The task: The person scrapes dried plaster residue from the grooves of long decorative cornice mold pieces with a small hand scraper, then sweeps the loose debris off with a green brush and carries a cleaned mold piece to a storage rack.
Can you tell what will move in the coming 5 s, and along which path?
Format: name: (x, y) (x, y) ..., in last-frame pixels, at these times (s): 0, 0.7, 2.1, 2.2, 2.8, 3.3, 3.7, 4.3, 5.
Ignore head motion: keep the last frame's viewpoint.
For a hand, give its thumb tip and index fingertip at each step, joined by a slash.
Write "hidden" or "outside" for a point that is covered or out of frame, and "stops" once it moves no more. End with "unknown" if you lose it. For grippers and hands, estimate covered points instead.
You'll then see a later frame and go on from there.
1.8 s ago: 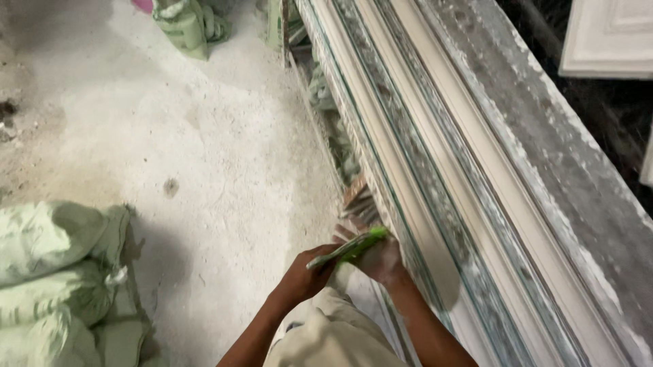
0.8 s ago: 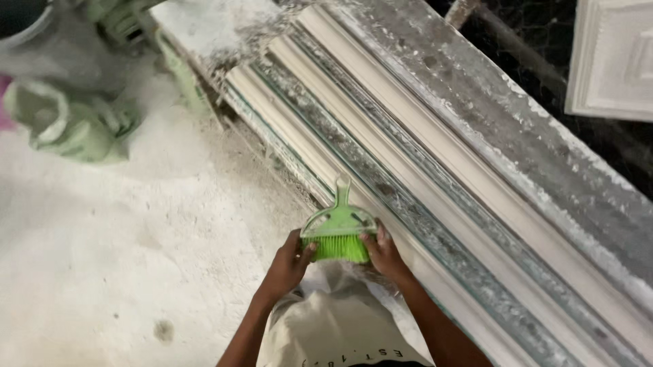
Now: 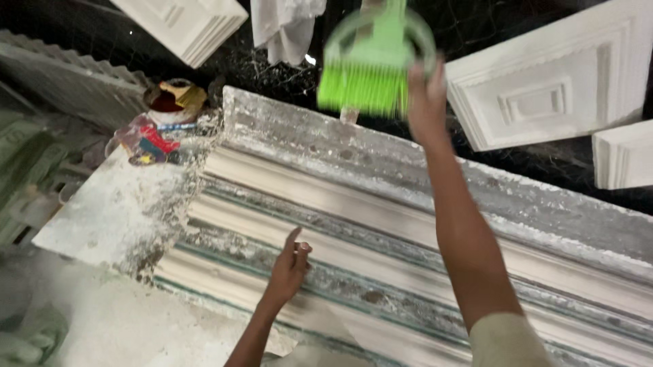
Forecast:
long cream plaster cornice piece: (531, 265) (531, 265) (463, 250) (463, 256) (459, 258) (473, 266) (436, 248) (425, 263) (442, 302)
left hand: (305, 246)/(300, 229) (284, 247)/(282, 233) (218, 157)/(216, 147) (222, 155)/(217, 148) (217, 152)/(212, 148) (305, 207)/(305, 201) (356, 199)/(356, 222) (350, 201)/(347, 216) (321, 226)/(315, 237)
right hand: (413, 69)/(440, 49) (401, 93)/(392, 88) (348, 218)/(338, 223) (352, 214)/(345, 216) (361, 204)/(358, 208) (359, 195)/(357, 207) (366, 197)/(355, 201) (644, 301)/(626, 295) outside

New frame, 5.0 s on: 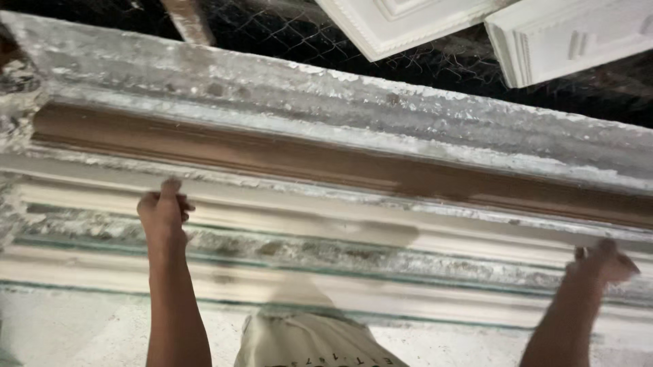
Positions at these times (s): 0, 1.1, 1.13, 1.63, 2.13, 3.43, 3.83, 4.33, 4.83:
long cream plaster cornice piece: (367, 222) (265, 202) (278, 209) (425, 211) outside outside outside outside hidden
right hand: (609, 236)/(631, 247) outside outside outside outside outside outside unknown

